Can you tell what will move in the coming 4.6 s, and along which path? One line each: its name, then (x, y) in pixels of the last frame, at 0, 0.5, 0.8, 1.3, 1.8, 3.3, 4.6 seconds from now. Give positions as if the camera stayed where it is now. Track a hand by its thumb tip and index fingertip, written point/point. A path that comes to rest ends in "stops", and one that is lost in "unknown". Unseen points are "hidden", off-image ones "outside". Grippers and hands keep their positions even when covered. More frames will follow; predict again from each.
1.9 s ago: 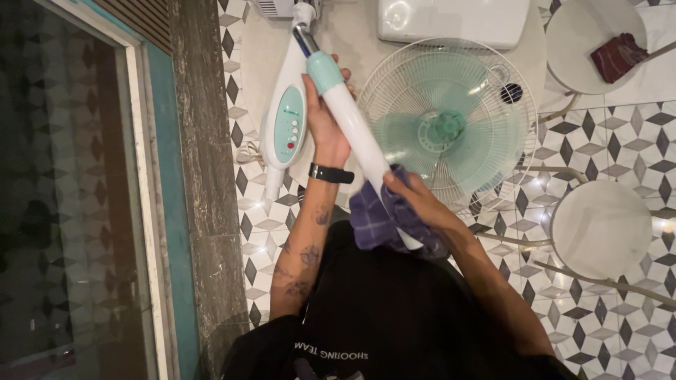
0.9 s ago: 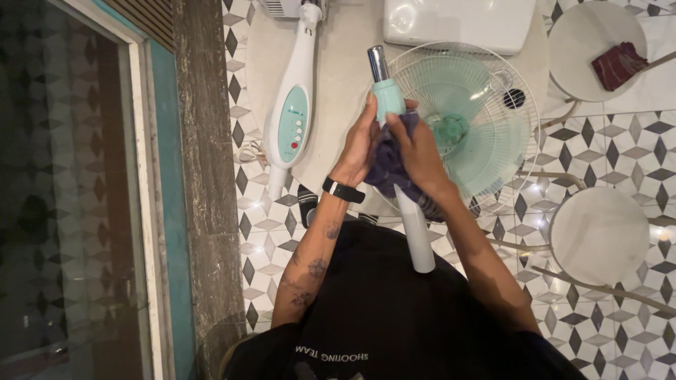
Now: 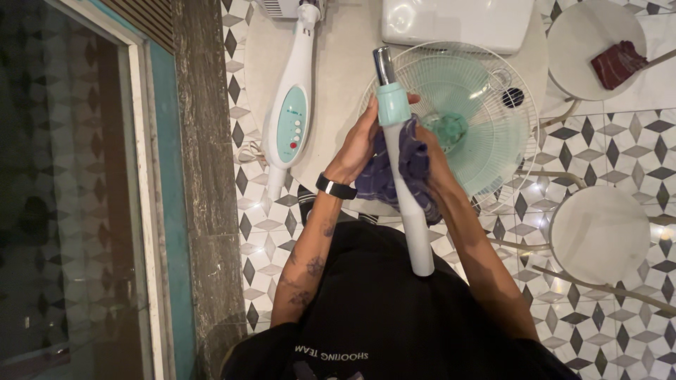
purple checked cloth: (401, 169) (390, 170) (394, 172) (392, 180) (392, 194) (394, 207) (403, 219)
left hand: (371, 97)/(409, 96) (381, 94)/(389, 90) (376, 94)/(399, 89) (373, 96)/(403, 91) (374, 94)/(398, 88) (370, 103)/(374, 88) (370, 95)/(390, 87)
right hand: (412, 121)/(398, 132) (402, 130)/(394, 124) (415, 123)/(394, 130) (414, 126)/(389, 133) (392, 176)/(405, 146) (411, 166)/(394, 179) (415, 173)/(397, 189)

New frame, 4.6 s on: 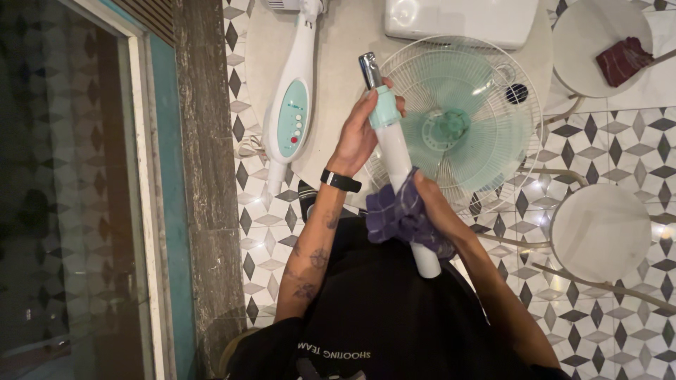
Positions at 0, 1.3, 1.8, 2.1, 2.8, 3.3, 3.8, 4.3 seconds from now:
white fan pole with mint collar: (398, 165) (387, 159) (370, 143) (361, 137) (354, 127) (354, 130) (373, 144) (360, 138)
purple checked cloth: (404, 216) (394, 203) (382, 195) (389, 212) (386, 202) (394, 230) (380, 191) (385, 216)
left hand: (372, 91)/(393, 83) (360, 87)/(374, 82) (321, 74)/(342, 62) (305, 70)/(328, 55) (293, 62)/(316, 46) (288, 63)/(316, 46) (329, 81)/(352, 68) (309, 72)/(334, 59)
right hand: (417, 170)/(398, 186) (407, 170)/(404, 181) (377, 165)/(392, 139) (380, 189)/(396, 159) (372, 188)/(393, 151) (392, 195)/(385, 198) (370, 164)/(382, 155) (389, 175)/(385, 188)

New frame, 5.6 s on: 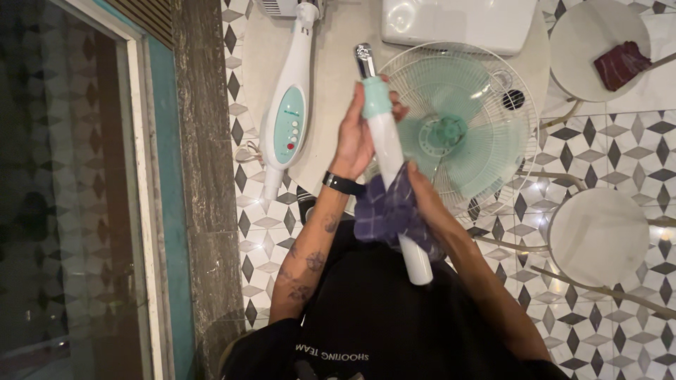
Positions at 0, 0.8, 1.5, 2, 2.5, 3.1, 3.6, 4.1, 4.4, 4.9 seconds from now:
white fan pole with mint collar: (392, 164) (403, 166) (397, 168) (409, 168) (405, 168) (379, 136) (350, 143) (331, 125) (291, 121) (250, 112)
purple checked cloth: (389, 212) (392, 176) (401, 194) (402, 182) (395, 205) (381, 202) (376, 233) (347, 186) (339, 210) (327, 207)
left hand: (354, 85)/(387, 79) (392, 116)/(386, 93) (386, 124)/(379, 98) (401, 128)/(405, 102) (394, 128)/(403, 108) (360, 100)/(363, 77) (320, 86)/(338, 67) (313, 75)/(321, 70) (253, 65)/(271, 69) (194, 57)/(218, 62)
right hand: (415, 170)/(392, 184) (412, 128)/(400, 136) (415, 151)/(401, 172) (426, 128)/(407, 132) (404, 174)/(411, 150) (378, 176)/(387, 167) (374, 196)/(371, 191) (337, 161)/(353, 135) (318, 201)/(333, 165) (306, 199)/(318, 173)

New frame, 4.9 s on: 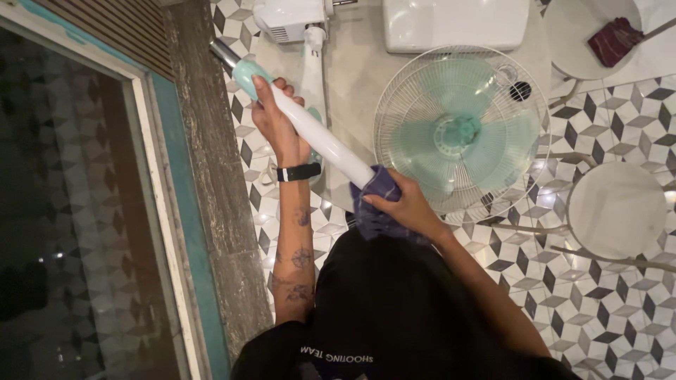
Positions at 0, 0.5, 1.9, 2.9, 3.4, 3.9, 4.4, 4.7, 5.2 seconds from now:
white fan pole with mint collar: (306, 125) (281, 124) (453, 91) (484, 13) (463, 36) (455, 38) (463, 31) (467, 66) (467, 66)
purple checked cloth: (377, 208) (369, 205) (345, 159) stops
wire fan grille with mint blades: (461, 132) (461, 132) (451, 124) (446, 144) (458, 153) (458, 152) (454, 154) (454, 156) (463, 147)
left hand: (255, 79)/(271, 81) (220, 87)/(231, 82) (404, 119)/(391, 107) (387, 159)/(376, 136) (398, 159)/(386, 134) (402, 156)/(389, 133) (399, 152)/(383, 142) (393, 151)/(385, 144) (398, 133)/(392, 120)
right hand: (368, 201)/(373, 175) (399, 167)/(382, 172) (471, 137)/(482, 112) (523, 17)/outside (491, 34)/(489, 8) (487, 33)/(489, 14) (521, 22)/(532, 2) (549, 97)/(555, 95) (577, 112)/(568, 110)

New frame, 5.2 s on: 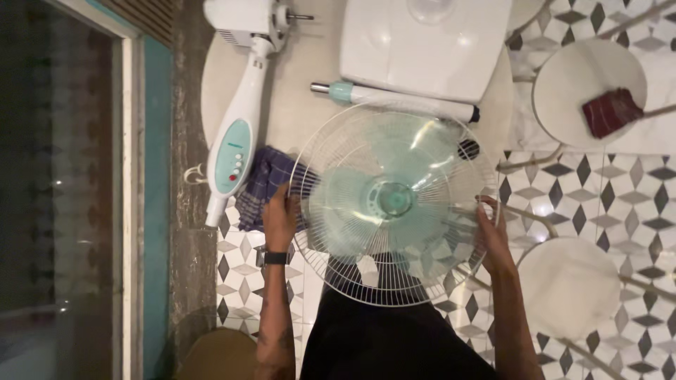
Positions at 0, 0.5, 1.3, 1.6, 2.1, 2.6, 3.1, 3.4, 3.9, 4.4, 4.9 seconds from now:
purple checked cloth: (270, 186) (270, 186) (270, 186) (270, 186) (270, 186) (270, 186) (270, 186) (270, 186) (270, 186) (270, 186) (269, 219)
wire fan grille with mint blades: (393, 201) (395, 169) (339, 74) (312, 43) (255, 43) (260, 43) (262, 49) (257, 50) (253, 52) stops
white fan motor body with mint control panel: (244, 108) (253, 109) (265, 148) (236, 152) (177, 203) (166, 201) (195, 162) (214, 148) (223, 145) (221, 143) (231, 147)
left hand: (292, 196)/(291, 182) (232, 148)/(224, 135) (248, 157)/(220, 132) (208, 165)/(187, 139) (153, 207)/(132, 189) (138, 191)/(125, 180) (151, 145)/(138, 126) (168, 128)/(157, 106) (182, 130)/(170, 107) (177, 133)/(166, 109) (177, 157)/(170, 124)
right hand: (481, 208)/(480, 200) (484, 227)/(475, 220) (405, 152)/(400, 145) (374, 109)/(377, 106) (319, 89)/(319, 89) (315, 82)/(320, 89) (309, 91)/(316, 101) (302, 92)/(317, 103) (301, 107)/(317, 107) (274, 136)/(303, 118) (271, 223)/(286, 190)

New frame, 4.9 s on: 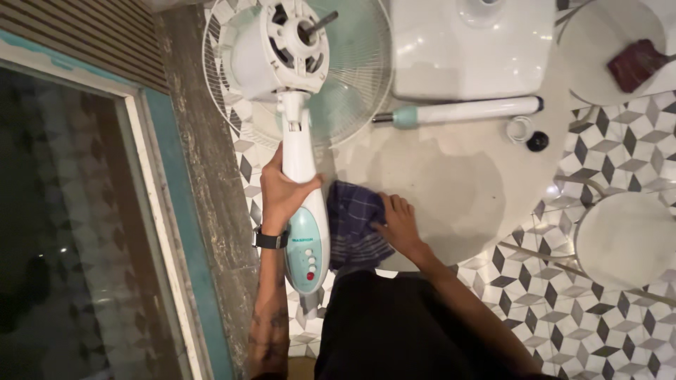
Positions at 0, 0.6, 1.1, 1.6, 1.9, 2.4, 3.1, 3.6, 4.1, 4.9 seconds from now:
purple checked cloth: (357, 225) (411, 222) (411, 222) (414, 203) (385, 162) (493, 170) (538, 189) (306, 261) (302, 226) (327, 199)
white fan motor body with mint control panel: (299, 164) (478, 149) (554, 170) (675, 156) outside outside outside (552, 187) (470, 196) (460, 189)
left hand: (320, 177)/(301, 146) (515, 171)/(489, 141) (570, 194)/(527, 154) (417, 216)/(399, 199) (403, 171)/(381, 158) (473, 191)/(464, 170) (504, 201)/(517, 184) (316, 256)/(299, 255) (311, 237)/(296, 234) (335, 210)/(316, 203)
right hand: (373, 227)/(382, 192) (494, 223)/(496, 138) (565, 224)/(557, 152) (668, 213)/(664, 147) outside outside outside (560, 232)/(554, 168) (488, 224)/(462, 178) (467, 211)/(455, 168)

